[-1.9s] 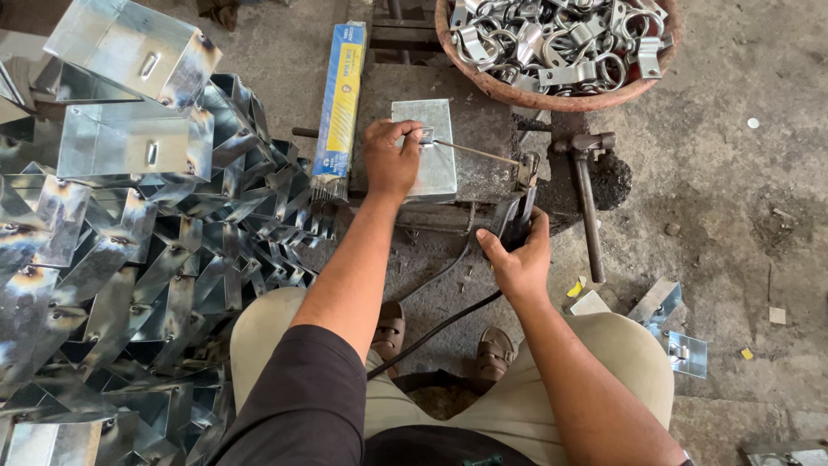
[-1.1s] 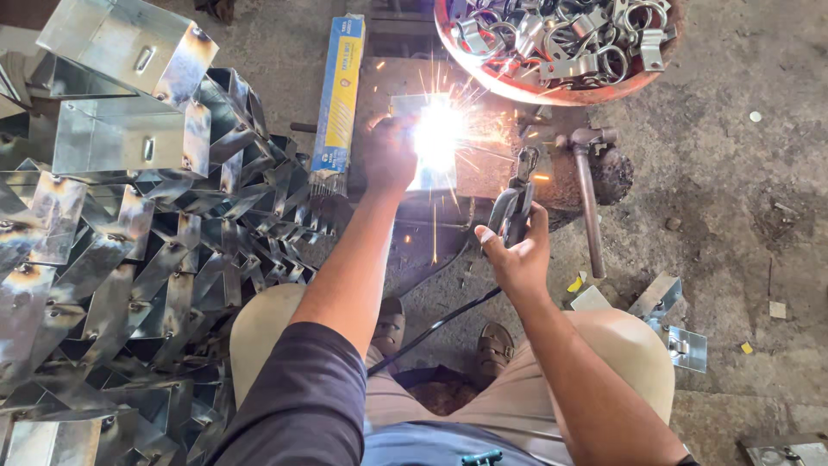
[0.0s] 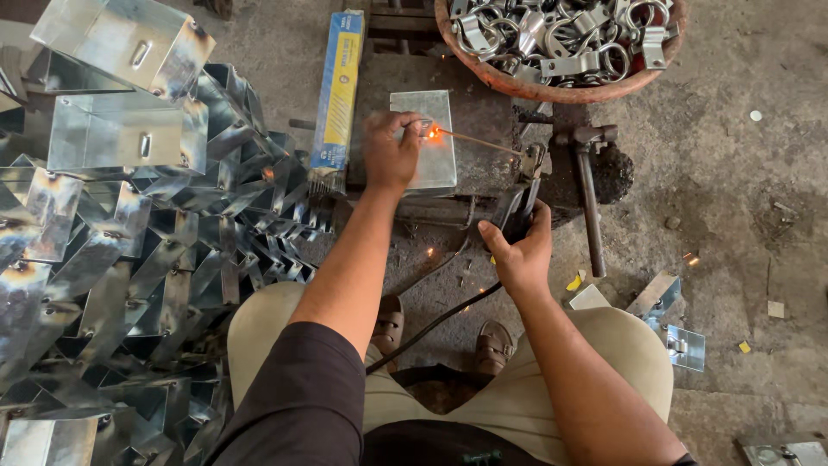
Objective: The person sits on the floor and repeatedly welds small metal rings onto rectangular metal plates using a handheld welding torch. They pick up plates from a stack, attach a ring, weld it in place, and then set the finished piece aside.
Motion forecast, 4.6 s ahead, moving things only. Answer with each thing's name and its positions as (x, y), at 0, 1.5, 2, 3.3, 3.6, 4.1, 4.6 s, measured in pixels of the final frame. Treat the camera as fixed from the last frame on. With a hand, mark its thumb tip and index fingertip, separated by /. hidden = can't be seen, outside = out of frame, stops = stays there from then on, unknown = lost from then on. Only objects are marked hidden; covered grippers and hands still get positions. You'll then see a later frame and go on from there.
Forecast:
welding electrode holder: (521, 205) (566, 198) (624, 217) (560, 219) (550, 219) stops
rectangular metal tray plate with ring: (424, 140) (428, 154) (429, 157) (465, 160) stops
left hand: (417, 125)/(416, 120) (469, 190)/(398, 164) (358, 190)/(413, 174) (404, 199)/(404, 121) (406, 198)/(406, 125) (407, 196)/(409, 122) (408, 196)/(407, 118)
right hand: (483, 224)/(518, 202) (533, 211)/(556, 200) (600, 217)/(615, 217) (531, 235)/(553, 209) (522, 236)/(546, 210) (524, 236)/(545, 212) (529, 235)/(545, 213)

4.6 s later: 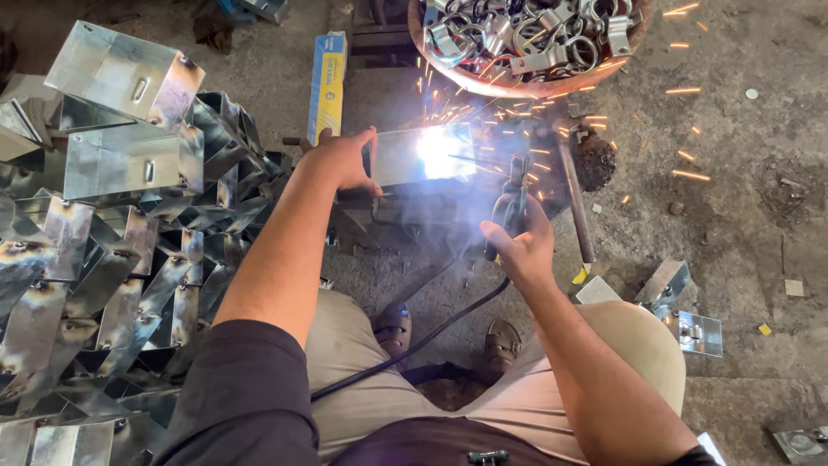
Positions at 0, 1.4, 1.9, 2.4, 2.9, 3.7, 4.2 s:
welding electrode holder: (510, 205) (403, 244) (411, 231) (411, 231) (414, 231) (672, 240) (667, 387)
rectangular metal tray plate with ring: (422, 155) (401, 170) (401, 170) (401, 170) (401, 170) (414, 168) (416, 148)
left hand: (377, 200)/(372, 129) (462, 349)/(476, 306) (464, 337)/(462, 311) (465, 333)/(463, 308) (469, 329)/(472, 295) (401, 211)/(386, 173) (403, 189)/(391, 133)
right hand: (488, 224)/(502, 203) (405, 264)/(404, 231) (412, 257)/(413, 223) (412, 253)/(414, 220) (416, 253)/(417, 220) (752, 225)/(682, 216) (682, 391)/(646, 379)

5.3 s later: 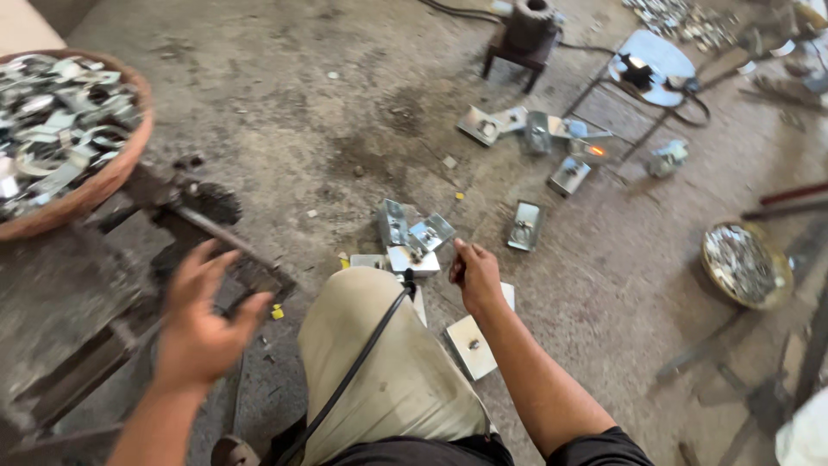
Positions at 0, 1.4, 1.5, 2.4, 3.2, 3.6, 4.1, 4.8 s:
rectangular slotted metal tray plate: hidden outside outside (28, 392) (115, 379) (111, 389) (100, 380) (145, 370)
right hand: (459, 242)/(462, 258) (171, 300)/(183, 303) (168, 315)/(179, 320) (160, 342)/(161, 322) (143, 372)/(144, 340) (151, 345)/(149, 321) (160, 339)/(157, 318) (154, 359)/(150, 348)

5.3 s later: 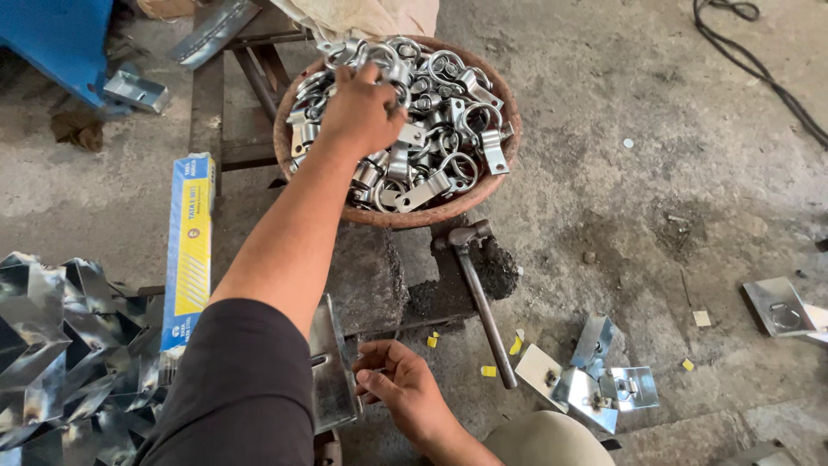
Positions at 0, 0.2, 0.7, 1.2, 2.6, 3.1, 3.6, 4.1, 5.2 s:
rectangular slotted metal tray plate: (326, 362) (322, 366) (323, 370) (310, 340) (329, 345) (332, 334) (332, 317) (253, 328) (302, 279)
metal ring with bracket: (375, 67) (415, 102) (467, 128) (380, 304) (318, 316) (318, 300) (318, 298) (223, 289) (297, 269)
metal hammer: (477, 293) (477, 293) (477, 293) (477, 293) outside (366, 385) (437, 304) (465, 270) (449, 308)
left hand: (404, 114)/(391, 107) (433, 152)/(418, 143) (469, 152)/(480, 110) (372, 288)/(378, 288) (307, 297)/(315, 281) (301, 288)/(308, 270) (303, 284)/(290, 275) (254, 347)/(248, 357) (300, 265)/(285, 259)
right hand: (366, 372)/(362, 352) (363, 374)/(361, 352) (367, 362)/(365, 341) (370, 357)/(366, 342) outside (399, 448)/(401, 434) (467, 364)/(479, 362) (482, 319)/(492, 292) (714, 413)/(725, 383)

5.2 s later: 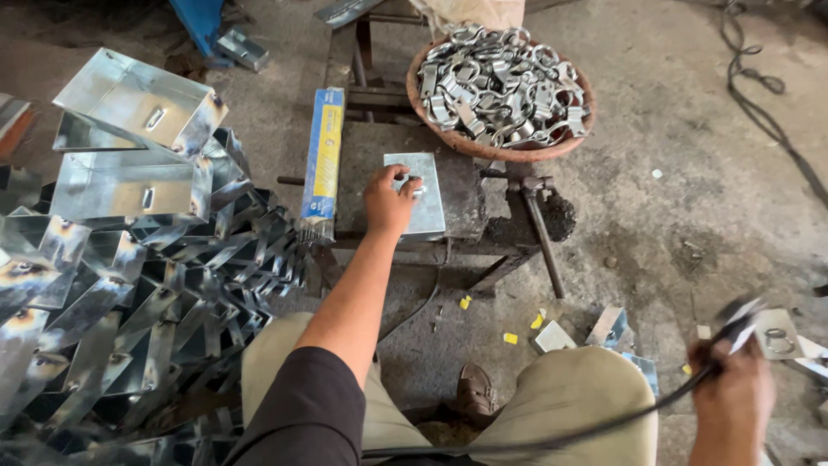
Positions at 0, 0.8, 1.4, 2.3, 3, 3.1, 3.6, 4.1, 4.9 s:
welding electrode holder: (731, 330) (490, 248) (481, 241) (478, 241) (486, 238) (485, 239) (486, 236) (514, 228) (558, 236)
left hand: (417, 183)/(407, 176) (404, 178)/(405, 172) (406, 176)/(405, 171) (396, 179)/(400, 169) (403, 173)/(401, 169) (404, 173)/(400, 170) (398, 170)/(392, 164) (439, 243)/(379, 211) (388, 212)/(396, 211)
right hand: (728, 344)/(737, 326) (461, 268)/(483, 254) (451, 265)/(475, 251) (451, 265)/(473, 251) (456, 261)/(478, 250) (454, 262)/(476, 251) (462, 262)/(488, 234) (483, 241)/(503, 236) (530, 253)/(553, 232)

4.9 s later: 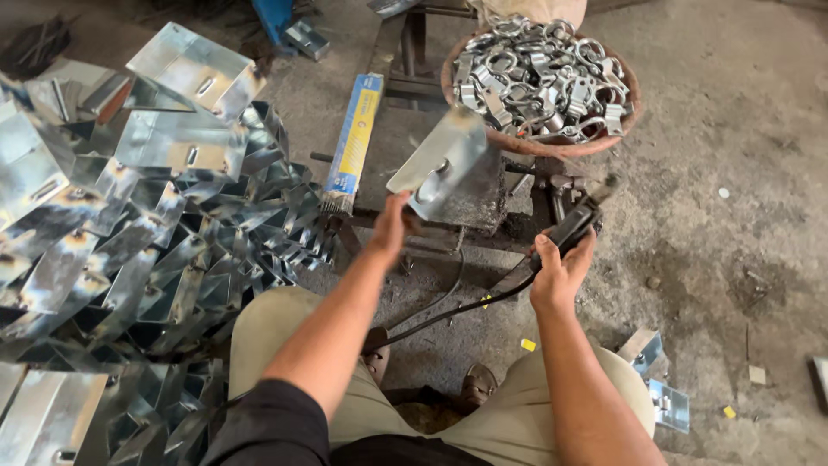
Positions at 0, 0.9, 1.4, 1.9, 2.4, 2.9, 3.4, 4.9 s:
welding electrode holder: (573, 224) (506, 235) (506, 235) (505, 233) (509, 229) (425, 253) (444, 247) (441, 236)
rectangular slotted metal tray plate: (439, 166) (447, 186) (447, 185) (447, 184) (449, 177) (442, 187) stops
left hand: (408, 187)/(419, 190) (395, 221)/(398, 161) (396, 220)/(398, 159) (397, 220)/(398, 159) (411, 210)/(405, 146) (463, 376)/(483, 346) (484, 361)/(502, 333) (471, 344)/(481, 320)
right hand: (542, 238)/(569, 220) (482, 246)/(501, 229) (483, 244)/(502, 227) (484, 243)/(497, 228) (495, 232)/(505, 220) (441, 275)/(442, 250) (446, 265)/(449, 239) (451, 257)/(456, 230)

